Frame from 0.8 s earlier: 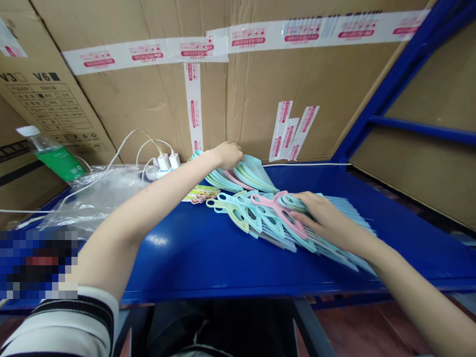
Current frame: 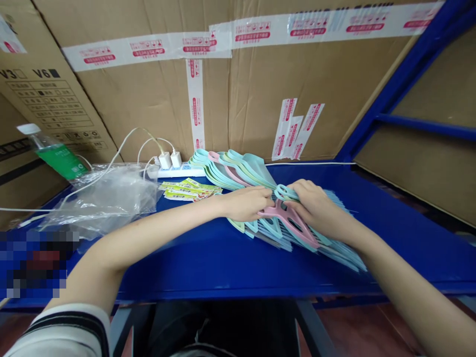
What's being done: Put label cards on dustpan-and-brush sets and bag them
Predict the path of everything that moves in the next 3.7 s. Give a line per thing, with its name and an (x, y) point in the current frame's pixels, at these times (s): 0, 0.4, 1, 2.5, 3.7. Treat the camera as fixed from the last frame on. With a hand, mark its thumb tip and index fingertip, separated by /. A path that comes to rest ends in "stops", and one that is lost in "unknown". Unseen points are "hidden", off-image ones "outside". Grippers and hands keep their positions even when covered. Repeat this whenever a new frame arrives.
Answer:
light blue dustpan: (253, 167) (253, 167) (253, 167) (253, 167) (243, 161)
light blue hand brush: (318, 206) (315, 208) (315, 206) (349, 219) (348, 218)
left hand: (265, 215)/(270, 212) (260, 207)/(269, 208) (234, 204)/(237, 193) (218, 208)/(233, 193) (217, 159)/(230, 154)
right hand: (283, 199)/(284, 203) (280, 200)/(274, 200) (267, 207)/(269, 209) (299, 204)/(295, 204) (300, 209)/(291, 196)

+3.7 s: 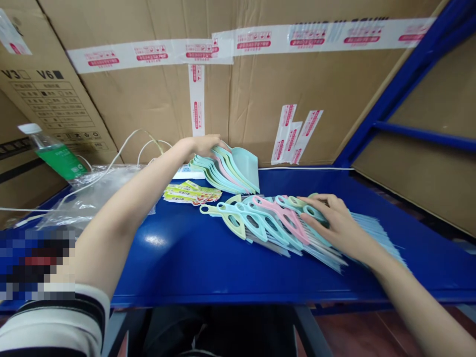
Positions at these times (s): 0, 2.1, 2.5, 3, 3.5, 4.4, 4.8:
light blue dustpan: (244, 165) (253, 170) stops
light blue hand brush: (348, 224) (351, 244) (353, 242) (356, 237) (334, 224) (318, 225) (337, 237)
pile of pastel hand brushes: (286, 223) (293, 225) (295, 226) (299, 227) (293, 231) (287, 234) (292, 232)
left hand: (218, 162)/(231, 157) (218, 218)/(223, 208) (228, 218)/(234, 215) (222, 224)/(237, 209) (183, 221)/(195, 219) (187, 235)/(195, 233) (178, 223)/(181, 227)
right hand: (300, 213)/(291, 201) (335, 222)/(327, 208) (333, 220)/(321, 207) (323, 217)/(314, 201) (285, 201)/(283, 201) (272, 197)/(273, 192) (184, 212)/(193, 219)

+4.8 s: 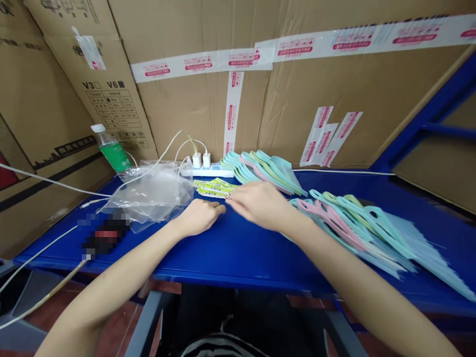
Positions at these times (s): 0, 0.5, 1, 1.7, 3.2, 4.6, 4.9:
left hand: (217, 213)/(218, 217) (217, 216)/(214, 220) (219, 218)/(210, 224) stops
right hand: (230, 201)/(235, 208) (225, 226)/(231, 231) (224, 230)/(231, 232) stops

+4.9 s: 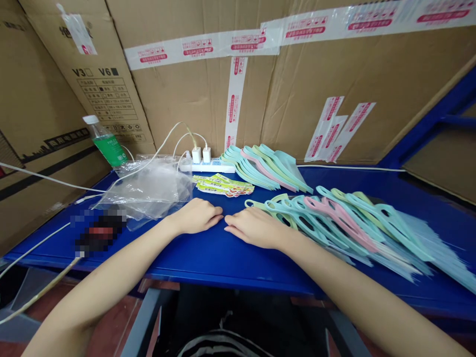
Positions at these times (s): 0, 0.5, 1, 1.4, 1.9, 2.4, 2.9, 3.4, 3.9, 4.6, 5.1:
light blue hand brush: (403, 232) (403, 232) (403, 232) (403, 232) (403, 232) (403, 232) (403, 232) (403, 232) (403, 232) (406, 225) (407, 218)
pile of pastel hand brushes: (344, 225) (344, 225) (344, 225) (344, 225) (344, 225) (344, 225) (344, 225) (344, 225) (344, 225) (335, 222) (343, 218)
left hand: (219, 216)/(211, 222) (219, 217)/(211, 222) (219, 217)/(211, 222) (219, 217)/(211, 223) (219, 217)/(211, 223) (219, 217)/(211, 223) (219, 217)/(211, 223) (219, 216)/(211, 221) (209, 212)/(219, 214) (244, 218)/(248, 194) (267, 211)/(265, 205)
right hand: (226, 228)/(231, 229) (226, 228)/(232, 230) (226, 228)/(232, 229) (226, 228)/(232, 229) (227, 228)/(232, 230) (227, 228)/(232, 230) (226, 226)/(229, 229) (226, 215)/(237, 222) (335, 152)/(316, 144) (333, 229)/(339, 192) (337, 219)/(336, 186)

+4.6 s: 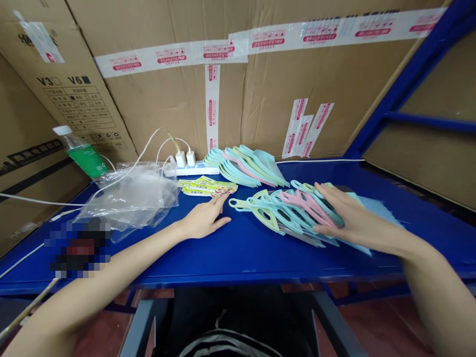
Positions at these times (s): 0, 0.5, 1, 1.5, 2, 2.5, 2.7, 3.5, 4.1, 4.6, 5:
light blue dustpan: (266, 163) (266, 163) (266, 163) (266, 163) (266, 163) (266, 163) (266, 163) (266, 163) (268, 162) (270, 168) (263, 151)
light blue hand brush: (361, 208) (364, 201) (368, 201) stops
pile of pastel hand brushes: (309, 212) (315, 208) (316, 206) (322, 203) stops
left hand: (228, 217)/(232, 194) (250, 208)/(248, 203) (227, 206)/(230, 193) (201, 207)/(193, 214) (201, 208)/(193, 215) (202, 207)/(192, 216) (202, 207)/(191, 215) (202, 207)/(192, 215) (255, 169)/(260, 168) (266, 175)/(270, 172) (261, 164)/(257, 172)
right hand: (305, 219)/(310, 185) (309, 209)/(307, 180) (302, 191)/(299, 170) (215, 215)/(224, 216) (220, 213)/(227, 216) (226, 211)/(229, 211) (227, 207)/(229, 209) (224, 211)/(229, 215) (226, 211)/(227, 212) stops

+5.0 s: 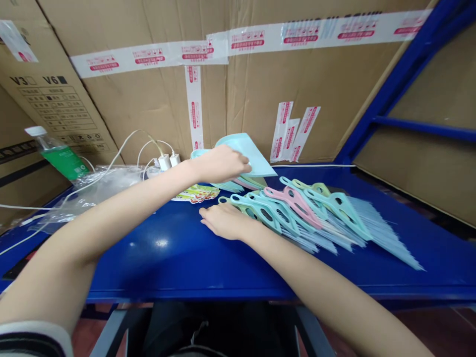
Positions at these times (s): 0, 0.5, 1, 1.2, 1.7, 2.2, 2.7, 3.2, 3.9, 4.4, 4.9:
light blue dustpan: (244, 157) (174, 197) (191, 218) (195, 225) (194, 226) (191, 229) (196, 231) (201, 247) (203, 252) (201, 251) (199, 245)
light blue hand brush: (352, 216) (352, 216) (352, 216) (352, 216) (324, 208) (287, 203) (242, 197) (221, 213) (194, 229) (193, 248) (187, 253)
left hand: (236, 171)/(233, 179) (177, 224)/(175, 232) (185, 244)/(182, 251) (185, 251)/(180, 259) (181, 254)/(179, 262) (178, 258)/(185, 264) (179, 261)/(185, 268) (186, 270)/(189, 279) (164, 238)/(163, 237) (163, 231)/(156, 235) (165, 226)/(152, 234)
right hand: (202, 221)/(203, 219) (204, 226)/(203, 221) (221, 229)/(220, 233) (257, 191)/(263, 188) (312, 194)/(304, 189) unknown

